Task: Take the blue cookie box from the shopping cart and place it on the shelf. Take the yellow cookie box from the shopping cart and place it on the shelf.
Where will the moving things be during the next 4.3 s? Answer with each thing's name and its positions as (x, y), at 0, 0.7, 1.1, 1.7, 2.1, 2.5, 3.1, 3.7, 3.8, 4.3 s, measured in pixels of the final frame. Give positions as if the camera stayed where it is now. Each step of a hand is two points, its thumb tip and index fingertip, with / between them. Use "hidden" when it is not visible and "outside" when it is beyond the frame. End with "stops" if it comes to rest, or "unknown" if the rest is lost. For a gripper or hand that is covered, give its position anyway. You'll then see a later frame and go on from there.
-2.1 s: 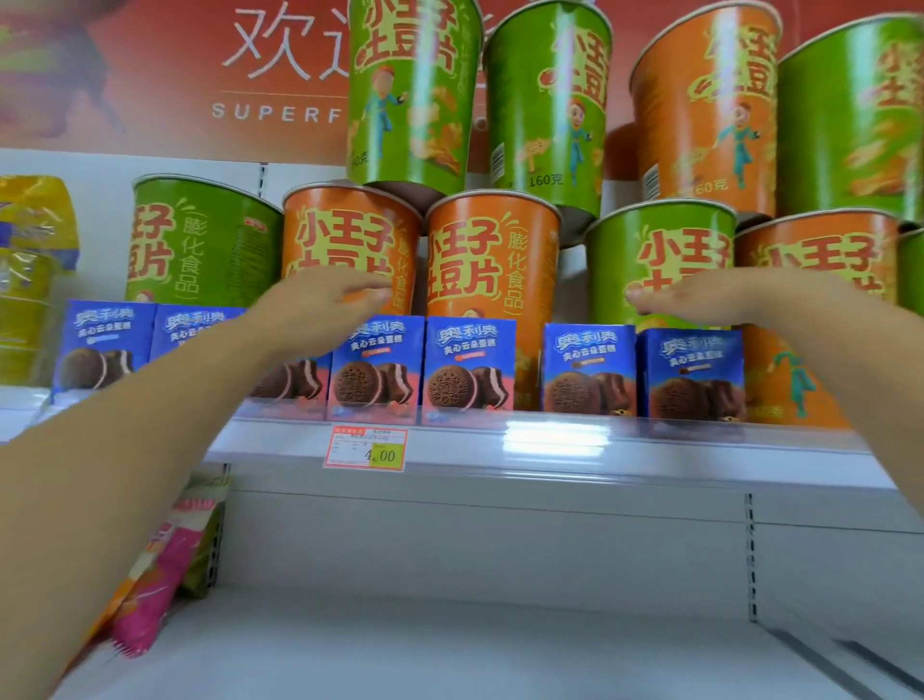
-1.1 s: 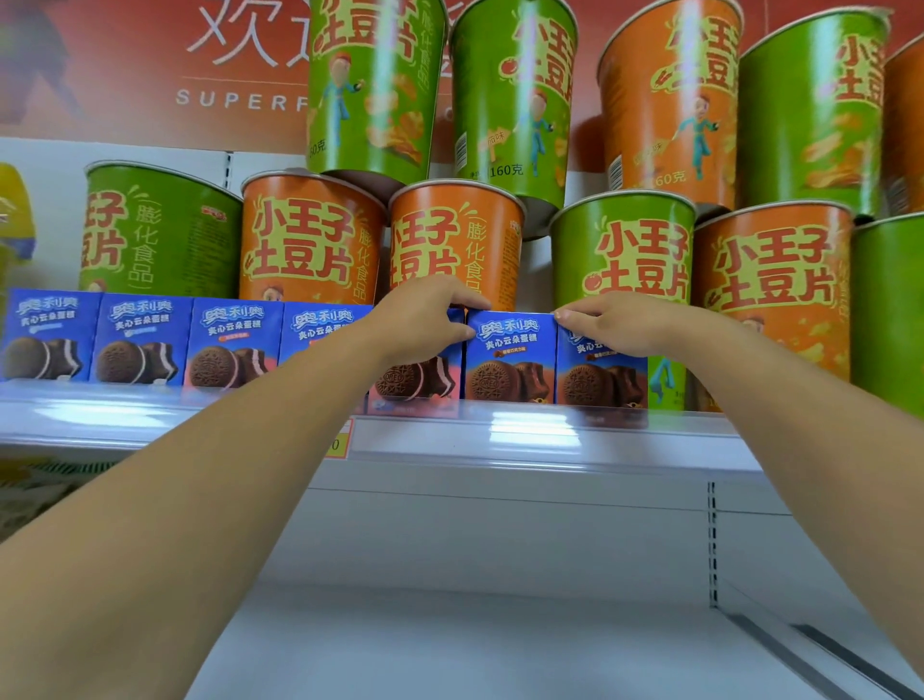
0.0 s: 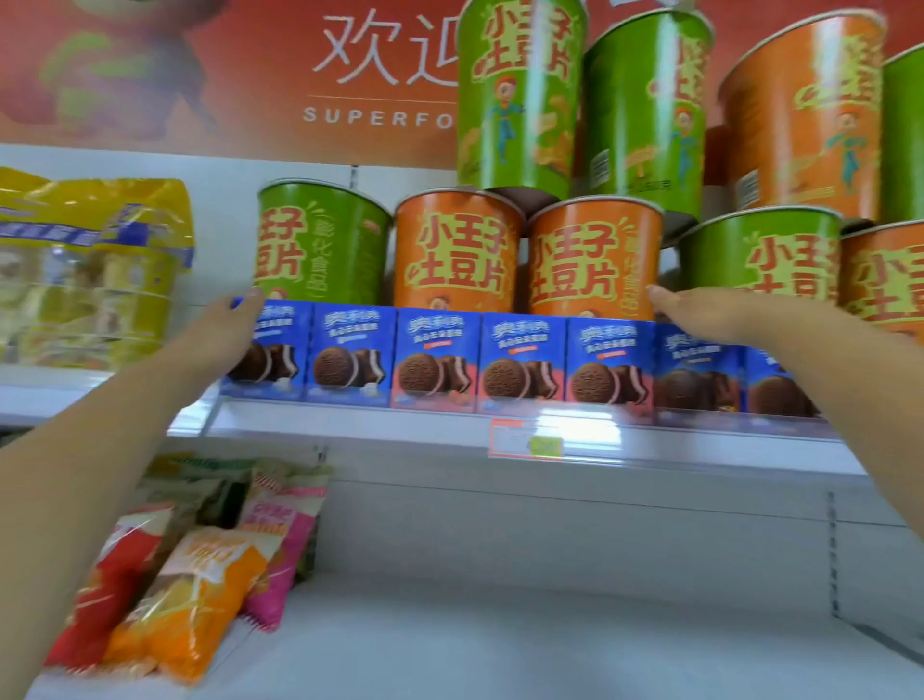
yellow and blue Oreo box: hidden hidden hidden outside outside outside outside outside outside (248, 608)
left hand: (263, 291)/(264, 310) (248, 291)/(273, 322) (172, 365)/(207, 374) outside unknown
right hand: (646, 291)/(661, 325) (624, 259)/(626, 289) (310, 372)/(296, 374) outside outside outside outside outside outside (308, 465)/(325, 477)

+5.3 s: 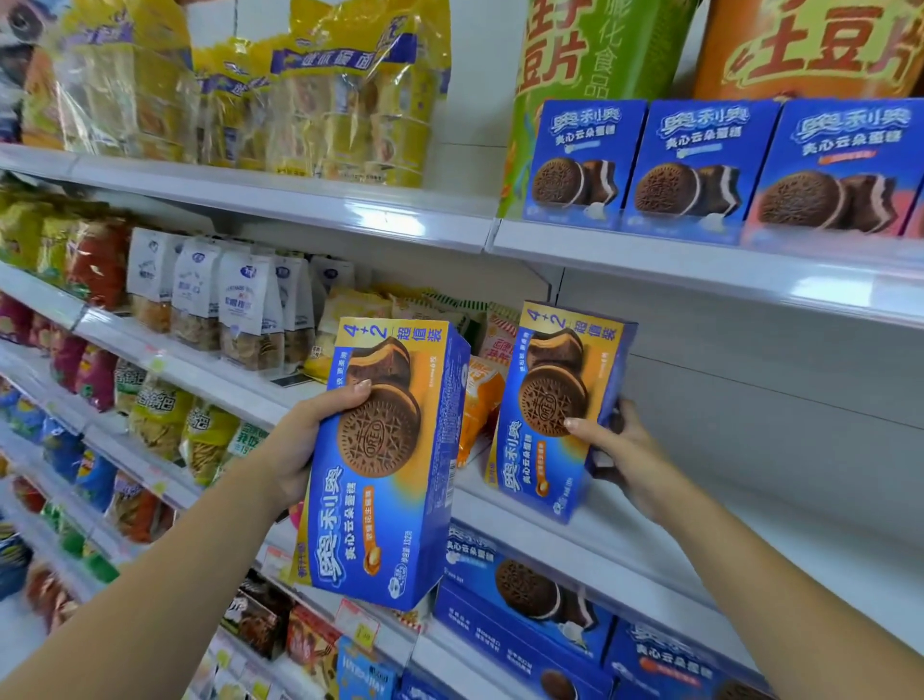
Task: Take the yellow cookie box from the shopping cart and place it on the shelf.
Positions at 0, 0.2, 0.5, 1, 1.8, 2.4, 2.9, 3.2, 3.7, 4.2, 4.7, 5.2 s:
yellow and blue Oreo box: (384, 462) (384, 468) (415, 491) (605, 557) (745, 427) (625, 409) (619, 397) (621, 394) hidden hidden hidden hidden
yellow and blue Oreo box: (557, 410) (552, 411) (555, 411) (555, 411) (551, 409) (552, 409) (553, 409) (552, 407) (562, 376) stops
left hand: (385, 409)/(405, 414) (378, 417)/(405, 420) (412, 440)/(443, 437) (592, 441)/(595, 456) (548, 300)/(530, 273) (555, 300)/(549, 300) (525, 306)/(559, 334) (519, 306)/(554, 329) (295, 479)/(342, 478) outside outside outside
right hand: (557, 420)/(582, 393) (553, 423)/(573, 397) (625, 435)/(649, 414) (648, 542)/(638, 517) (753, 425)/(765, 427) (625, 401)/(633, 389) (629, 385)/(582, 401) (640, 387)/(603, 392) (469, 566)/(443, 583) outside outside outside

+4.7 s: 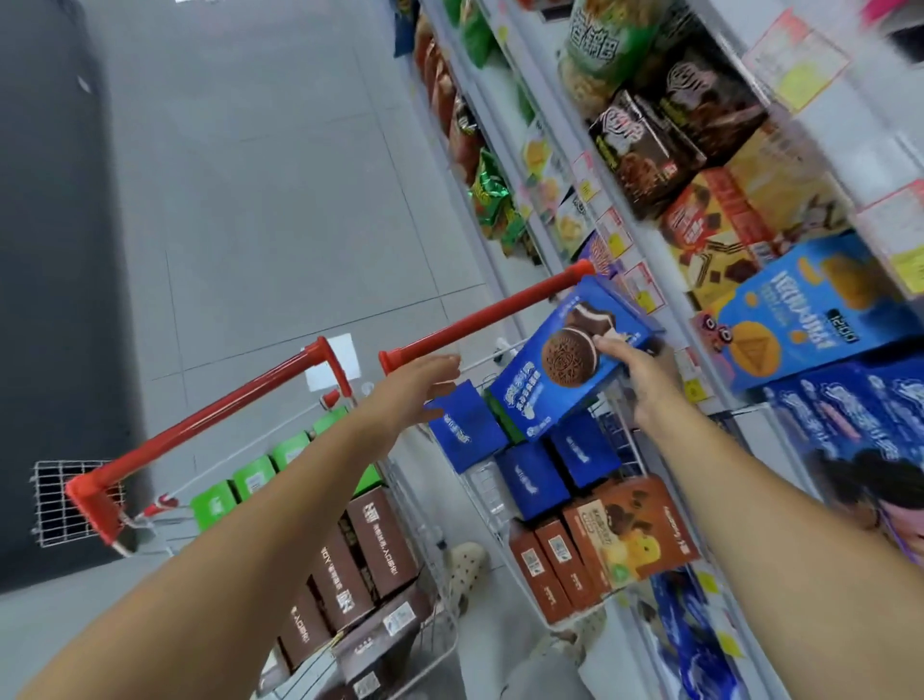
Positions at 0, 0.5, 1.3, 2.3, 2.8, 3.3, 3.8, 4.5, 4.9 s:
blue vanilla Oreo box: (569, 358) (470, 376) (325, 422) hidden hidden hidden hidden hidden hidden
blue vanilla Oreo box: (466, 426) (477, 419) (496, 407) hidden hidden hidden hidden hidden hidden
left hand: (458, 358)/(461, 355) (443, 364)/(441, 355) (311, 419)/(330, 411) unknown
right hand: (595, 340)/(601, 334) (549, 305)/(525, 321) (526, 410)/(565, 359) unknown

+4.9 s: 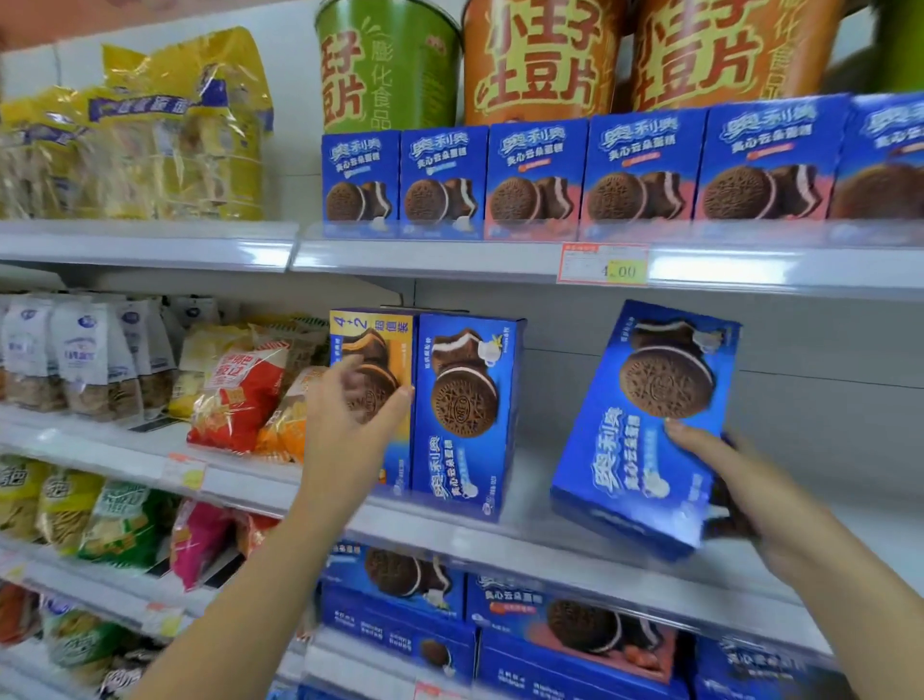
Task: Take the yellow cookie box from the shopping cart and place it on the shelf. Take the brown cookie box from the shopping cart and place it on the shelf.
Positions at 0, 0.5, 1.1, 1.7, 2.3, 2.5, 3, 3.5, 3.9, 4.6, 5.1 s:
blue vanilla Oreo box: (650, 426) (544, 403) (525, 394) hidden hidden hidden hidden hidden hidden hidden hidden
left hand: (411, 387)/(360, 354) (418, 425)/(328, 364) (416, 422)/(339, 364) (246, 631)/(241, 596) outside outside outside outside outside outside outside
right hand: (649, 432)/(663, 417) (536, 442)/(568, 383) (525, 459)/(529, 390) (388, 658)/(355, 665) outside outside outside outside outside outside outside

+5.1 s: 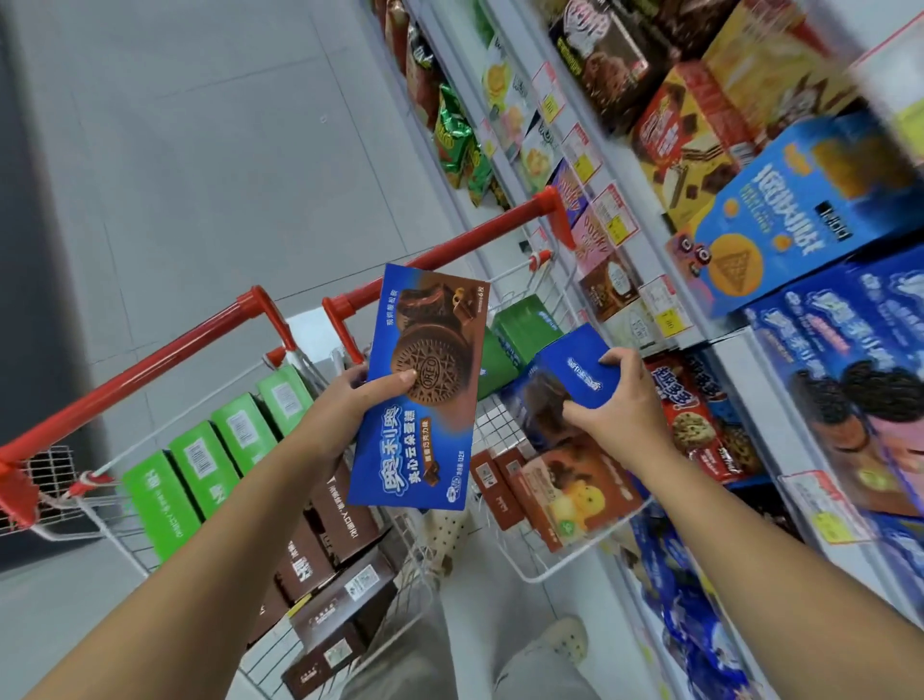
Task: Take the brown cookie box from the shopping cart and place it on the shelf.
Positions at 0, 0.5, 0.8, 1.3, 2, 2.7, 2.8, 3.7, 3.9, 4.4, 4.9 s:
brown and blue chocolate Oreo box: (420, 387) (455, 317) (909, 336) hidden hidden hidden hidden hidden hidden hidden hidden
brown and blue chocolate Oreo box: (566, 387) (793, 490) hidden hidden hidden hidden hidden hidden hidden hidden hidden
left hand: (417, 382)/(405, 377) (470, 323)/(476, 307) unknown
right hand: (567, 403)/(602, 363) outside unknown

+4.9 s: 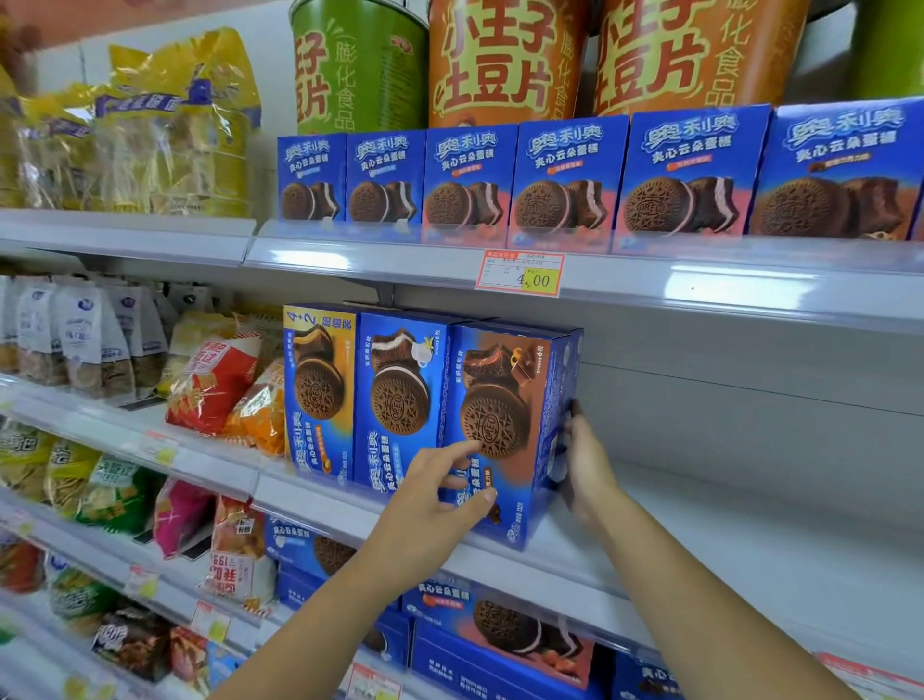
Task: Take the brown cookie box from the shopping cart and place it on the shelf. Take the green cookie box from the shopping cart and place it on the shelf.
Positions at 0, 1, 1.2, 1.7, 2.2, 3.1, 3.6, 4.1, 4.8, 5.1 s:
brown and blue chocolate Oreo box: (566, 411) hidden hidden hidden hidden hidden hidden hidden hidden (595, 436)
left hand: (484, 484)/(484, 442) (230, 399)/(252, 386) (124, 513)/(145, 488) outside outside outside outside outside outside outside/(464, 671)
right hand: (567, 416)/(543, 417) (510, 472)/(499, 450) (305, 565)/(288, 558) outside outside outside outside outside (467, 627)/(483, 582) (787, 550)/(777, 498)

